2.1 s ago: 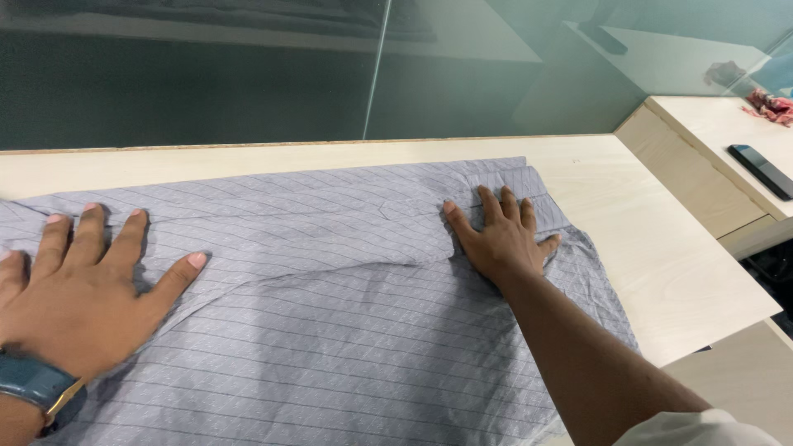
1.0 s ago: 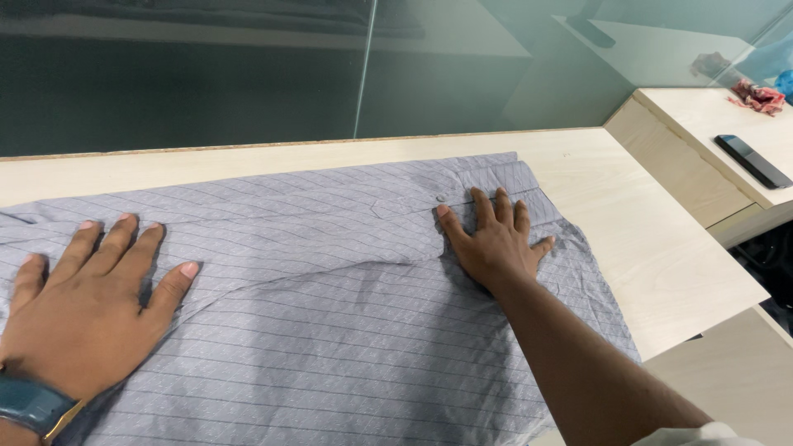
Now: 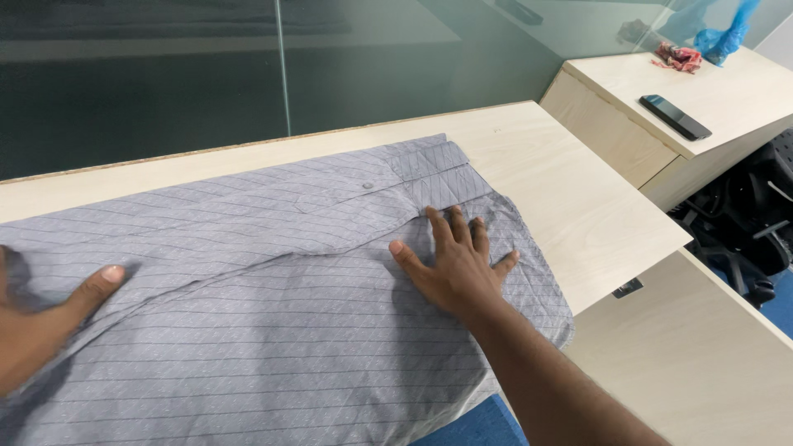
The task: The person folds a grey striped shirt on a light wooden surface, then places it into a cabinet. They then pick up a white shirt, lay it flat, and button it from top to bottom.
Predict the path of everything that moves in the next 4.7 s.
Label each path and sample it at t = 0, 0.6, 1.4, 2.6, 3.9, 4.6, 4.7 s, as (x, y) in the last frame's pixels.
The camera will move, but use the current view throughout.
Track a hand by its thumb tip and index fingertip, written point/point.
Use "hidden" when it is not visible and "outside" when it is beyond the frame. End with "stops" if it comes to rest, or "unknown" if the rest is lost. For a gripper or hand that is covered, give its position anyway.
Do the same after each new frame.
grey striped shirt: (260, 304) (260, 304) (260, 304) (145, 402) (83, 256) (103, 270) (106, 272)
left hand: (119, 276)/(85, 294) (73, 273)/(69, 300) (49, 306)/(52, 324) outside outside outside outside
right hand: (394, 252)/(431, 215) (387, 215)/(414, 179) (392, 221)/(423, 187) (466, 355)/(452, 353) (371, 95)/(368, 107) (269, 206)/(289, 198) (200, 253)/(227, 257)

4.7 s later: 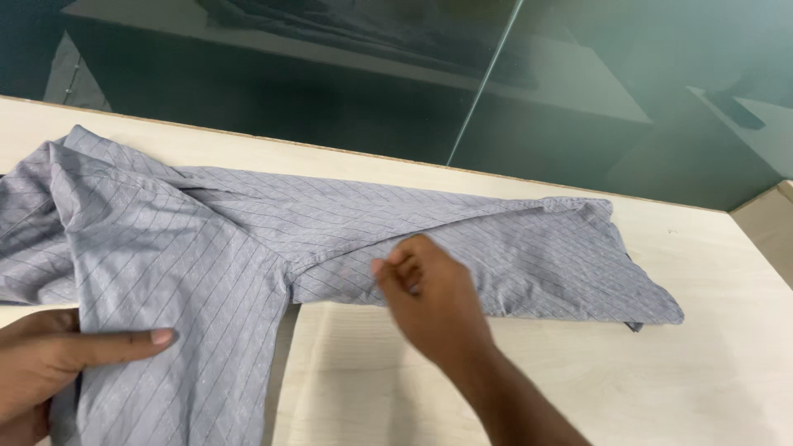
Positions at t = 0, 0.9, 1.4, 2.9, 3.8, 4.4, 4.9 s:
grey striped shirt: (287, 250) (286, 259) (275, 258) (364, 258) (360, 242) (361, 237) (357, 236)
left hand: (169, 333)/(144, 341) (199, 189)/(205, 201) (171, 141)/(184, 154) (178, 196)/(189, 220) (198, 169)/(168, 195) (225, 175)/(199, 185) (240, 179)/(191, 187)
right hand: (374, 270)/(389, 280) (185, 363)/(312, 293) outside/(269, 405) (590, 348)/(596, 321) (584, 243)/(625, 226) (625, 225)/(629, 234) (580, 255)/(623, 247)

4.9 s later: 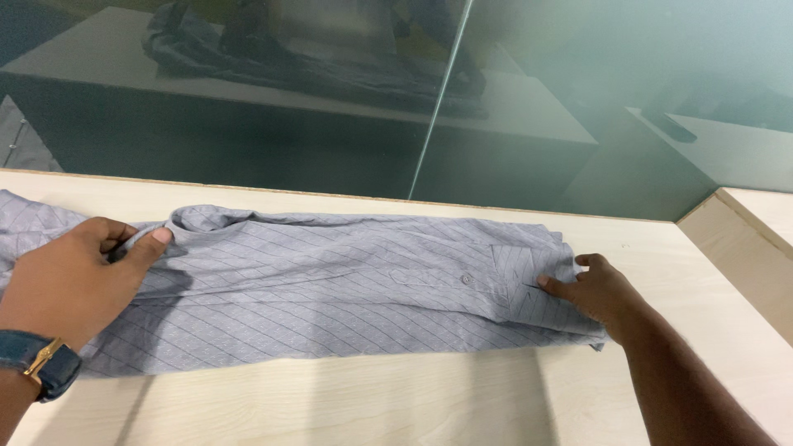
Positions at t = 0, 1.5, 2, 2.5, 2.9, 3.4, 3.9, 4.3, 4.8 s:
grey striped shirt: (304, 287) (305, 294) (301, 292) (294, 290) (300, 284) (291, 290) (285, 297) (269, 308) (234, 320)
left hand: (167, 240)/(113, 253) (264, 352)/(252, 253) (252, 346)/(176, 240) (244, 341)/(172, 242) (238, 333)/(178, 265) (236, 337)/(176, 250) (176, 298)/(116, 269) (181, 316)/(113, 276) (46, 352)/(55, 341)
right hand: (540, 279)/(583, 265) (571, 169)/(533, 182) (600, 215)/(590, 235) (524, 336)/(518, 269) (615, 269)/(592, 222) (518, 306)/(511, 255) (426, 282)/(442, 261) (299, 250)/(316, 233) (264, 223)/(277, 229)

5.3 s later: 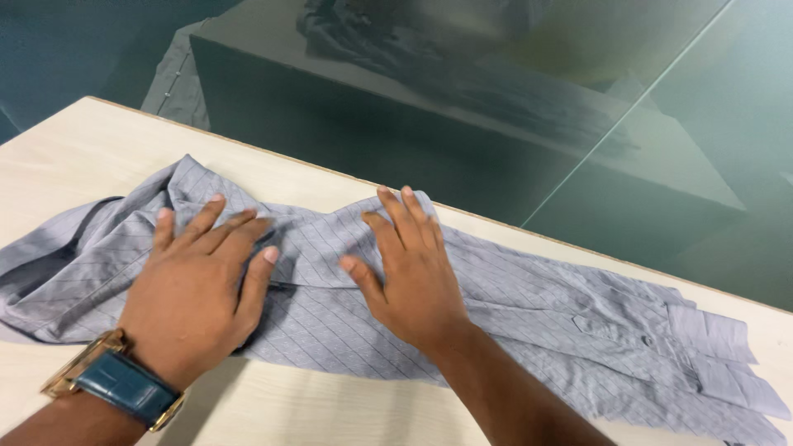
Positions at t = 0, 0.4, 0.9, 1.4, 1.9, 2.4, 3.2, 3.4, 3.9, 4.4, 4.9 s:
grey striped shirt: (353, 297) (376, 285) (397, 277) (406, 276) (412, 278) (419, 281) (445, 305) (444, 305) (438, 302) (455, 303) (381, 279)
left hand: (266, 257)/(262, 228) (302, 287)/(288, 236) (392, 242)/(355, 185) (364, 254)/(338, 207) (377, 246)/(340, 206) (375, 265)/(342, 223) (459, 343)/(439, 284) (460, 342)/(442, 284) (458, 344)/(438, 287) (462, 347)/(454, 290) (386, 258)/(369, 277)
right hand: (353, 260)/(369, 220) (491, 288)/(511, 254) (557, 291)/(583, 269) (623, 335)/(665, 316) (631, 326)/(664, 310) (630, 335)/(658, 322) (750, 387)/(756, 436) (756, 366)/(733, 386) (713, 359)/(707, 374) (728, 286)/(769, 253) (465, 350)/(486, 294)

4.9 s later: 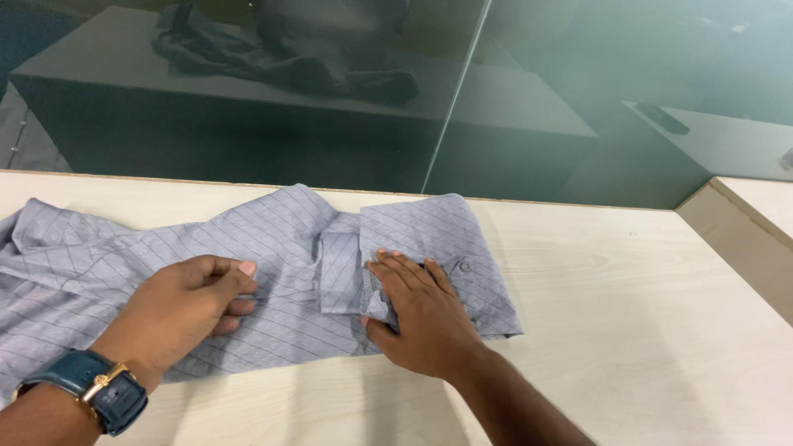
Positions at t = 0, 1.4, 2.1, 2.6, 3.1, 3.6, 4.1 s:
grey striped shirt: (260, 285) (236, 287) (234, 291) (276, 312) (282, 312) (274, 308) (267, 304)
left hand: (253, 262)/(248, 287) (250, 332)/(239, 286) (253, 333)/(247, 286) (278, 363)/(283, 298) (287, 410)/(288, 325) (274, 401)/(277, 326) (259, 377)/(273, 305)
right hand: (367, 325)/(374, 264) (454, 272)/(462, 310) (435, 267)/(444, 291) (498, 310)/(503, 308) (513, 315)/(518, 313) (505, 310)/(509, 307) (504, 277)/(513, 269)

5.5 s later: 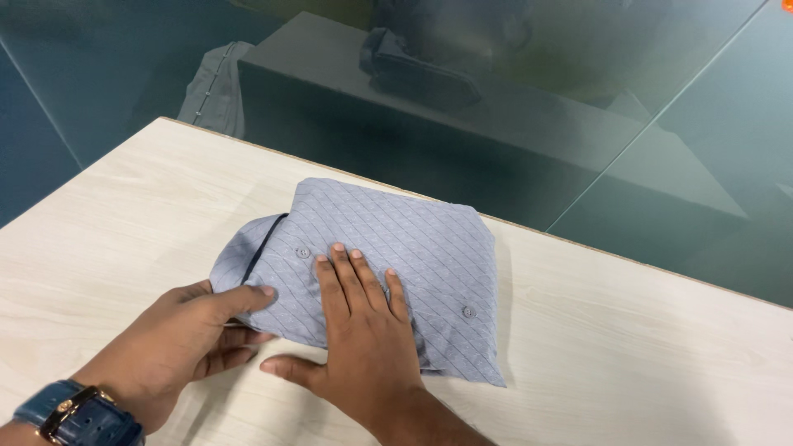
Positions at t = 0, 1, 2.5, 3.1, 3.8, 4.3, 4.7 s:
grey striped shirt: (372, 275) (441, 375) (426, 383) (426, 373) (437, 365) (426, 354) (436, 358)
left hand: (269, 291)/(267, 321) (393, 278)/(379, 317) (393, 340)/(375, 340) (382, 298)/(314, 311) (446, 325)/(382, 331) (426, 334)/(365, 291) (417, 303)/(337, 329)
right hand: (265, 375)/(328, 263) (484, 300)/(457, 326) (493, 358)/(498, 393) (505, 326)/(508, 356) (505, 317)/(516, 307) (488, 294)/(493, 298) (511, 333)/(540, 337)

